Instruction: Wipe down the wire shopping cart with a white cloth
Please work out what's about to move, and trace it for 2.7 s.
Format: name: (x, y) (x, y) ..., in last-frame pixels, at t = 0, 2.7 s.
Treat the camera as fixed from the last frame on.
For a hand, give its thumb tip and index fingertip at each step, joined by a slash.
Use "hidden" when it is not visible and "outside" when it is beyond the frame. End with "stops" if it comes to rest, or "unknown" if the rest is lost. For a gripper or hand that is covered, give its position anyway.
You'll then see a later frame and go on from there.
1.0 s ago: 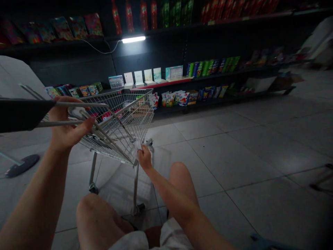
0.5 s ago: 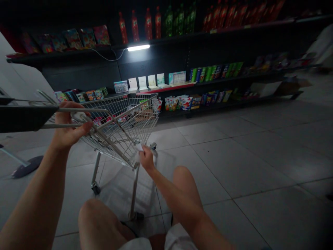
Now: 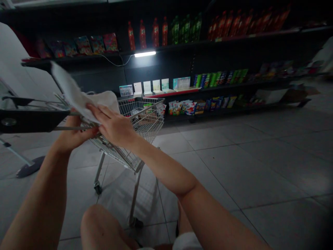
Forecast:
wire shopping cart: (122, 135) (115, 140)
white cloth: (83, 97) (135, 116)
left hand: (100, 128)/(94, 114) (115, 128)/(110, 127)
right hand: (104, 125)/(89, 109) (141, 116)/(135, 114)

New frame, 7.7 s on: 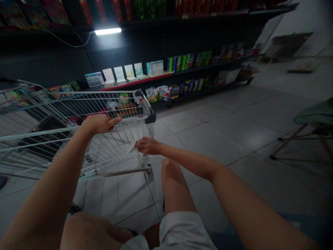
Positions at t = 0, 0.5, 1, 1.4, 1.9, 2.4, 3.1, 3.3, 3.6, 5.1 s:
wire shopping cart: (78, 135) (76, 136) (60, 140) (44, 148) (42, 146) (38, 149) (42, 145) stops
white cloth: (133, 147) (142, 109) (142, 119) (126, 137) (111, 138) (110, 155) (120, 142) (121, 132) (121, 129) hidden
left hand: (120, 120)/(109, 131) (119, 121)/(110, 128) (106, 130)/(97, 139) (121, 127)/(119, 137) (106, 137)/(103, 145) (100, 140)/(96, 149) (101, 145)/(96, 155) (104, 145)/(96, 155) (102, 145)/(96, 155) (108, 144)/(100, 154)
right hand: (139, 145)/(139, 147) (142, 113)/(140, 114) (131, 116)/(134, 117) (122, 138)/(122, 128) (114, 144)/(114, 138) (111, 155)/(110, 152) (119, 127)/(118, 126) (120, 129)/(121, 125) (122, 128)/(121, 123) unknown

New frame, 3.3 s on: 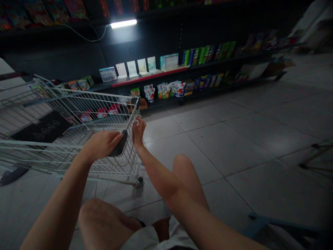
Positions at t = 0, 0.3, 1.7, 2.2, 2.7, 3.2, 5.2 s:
wire shopping cart: (72, 131) (73, 128) (72, 129) (66, 135) (68, 138) (75, 141) (78, 127)
white cloth: (136, 125) (136, 122) hidden (130, 113) (129, 122) (133, 115) (130, 117)
left hand: (123, 135)/(116, 145) (122, 135)/(115, 145) (127, 135)/(118, 144) (127, 149)/(120, 149) (117, 160)/(107, 164) (92, 170)/(87, 168) (123, 143)/(111, 128)

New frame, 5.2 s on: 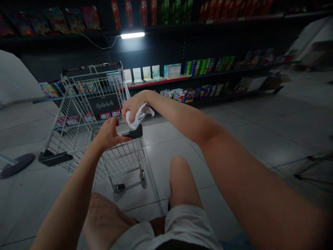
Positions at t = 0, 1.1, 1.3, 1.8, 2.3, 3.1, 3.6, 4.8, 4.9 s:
wire shopping cart: (94, 122) (105, 121) (105, 121) (103, 121) (104, 120) (99, 121) (98, 126) (111, 118) (112, 118)
white cloth: (137, 117) (149, 142) (139, 147) (148, 144) (144, 159) (126, 108) (123, 116) (119, 174) (119, 180)
left hand: (130, 139)/(120, 125) (145, 129)/(135, 134) (145, 129)/(135, 134) (145, 127)/(135, 134) (146, 127)/(135, 133) (142, 135)/(130, 139) (120, 143)/(113, 152) (115, 122)/(114, 132) (113, 120)/(112, 132)
right hand: (127, 111)/(126, 108) (145, 139)/(144, 135) (141, 144)/(141, 140) (145, 147)/(145, 144) (146, 158)/(147, 154) (126, 108)/(126, 107) (120, 117)/(118, 114) unknown

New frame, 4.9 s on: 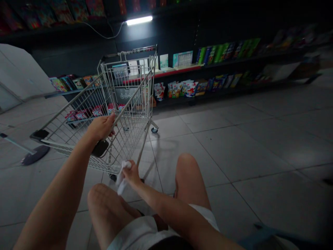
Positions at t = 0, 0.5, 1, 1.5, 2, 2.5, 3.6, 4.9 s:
wire shopping cart: (114, 113) (114, 114) (110, 115) (108, 115) (111, 117) hidden (123, 116) (121, 116)
white cloth: (123, 175) (120, 138) (105, 129) (127, 99) (113, 115) (146, 105) (139, 113) (138, 145)
left hand: (115, 115)/(115, 128) (109, 114)/(111, 124) (111, 140)/(103, 141) (114, 141)/(105, 141) (96, 148)/(92, 148) unknown
right hand: (123, 165)/(125, 162) (116, 143)/(115, 136) (107, 131)/(101, 126) (128, 99)/(124, 96) (115, 116)/(110, 113) (140, 109)/(142, 98) (135, 119)/(144, 106) (140, 147)/(137, 137)

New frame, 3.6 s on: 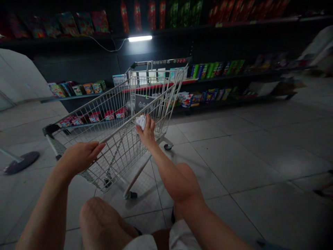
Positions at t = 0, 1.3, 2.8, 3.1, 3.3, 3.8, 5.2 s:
wire shopping cart: (126, 125) (125, 125) (134, 125) stops
white cloth: (141, 122) (141, 155) (157, 174) (157, 173) (152, 180) (156, 177) (149, 182)
left hand: (105, 146)/(98, 156) (108, 145)/(104, 141) (148, 168)/(146, 167) (148, 168)/(146, 162) (138, 165)/(141, 164) (140, 171)/(140, 164) (136, 175)/(139, 171)
right hand: (137, 127)/(146, 115) (142, 157)/(139, 146) (175, 159)/(173, 156) (185, 160)/(169, 168) (174, 170)/(169, 174) (180, 153)/(177, 155) (158, 174)/(155, 177)

